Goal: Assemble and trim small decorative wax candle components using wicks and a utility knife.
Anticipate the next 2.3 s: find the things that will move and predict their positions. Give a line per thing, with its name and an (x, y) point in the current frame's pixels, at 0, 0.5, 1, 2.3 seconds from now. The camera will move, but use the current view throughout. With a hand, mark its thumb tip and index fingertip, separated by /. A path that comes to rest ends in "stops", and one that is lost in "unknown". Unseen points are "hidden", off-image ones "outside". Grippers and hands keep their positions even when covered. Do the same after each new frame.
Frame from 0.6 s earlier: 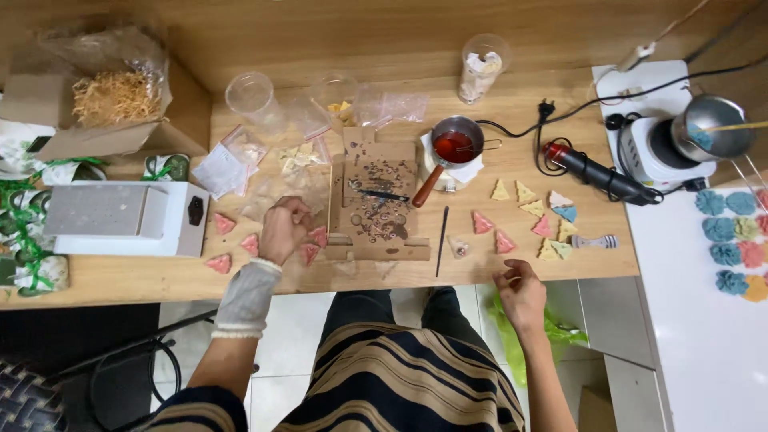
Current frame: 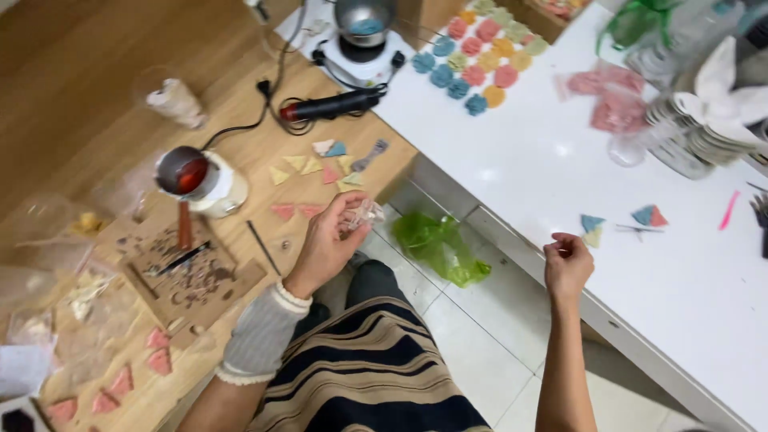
clear plastic triangular mold: (362, 217) (436, 223) (315, 222) (141, 253)
short candle wick with metal tab: (629, 230) (640, 242) (468, 173) hidden
left hand: (369, 225)/(365, 199) (439, 237)/(442, 209) (328, 229)/(317, 203) (154, 257)/(131, 240)
right hand: (552, 246)/(555, 238) (636, 249)/(647, 250) (476, 177)/(471, 175) (212, 157)/(210, 161)

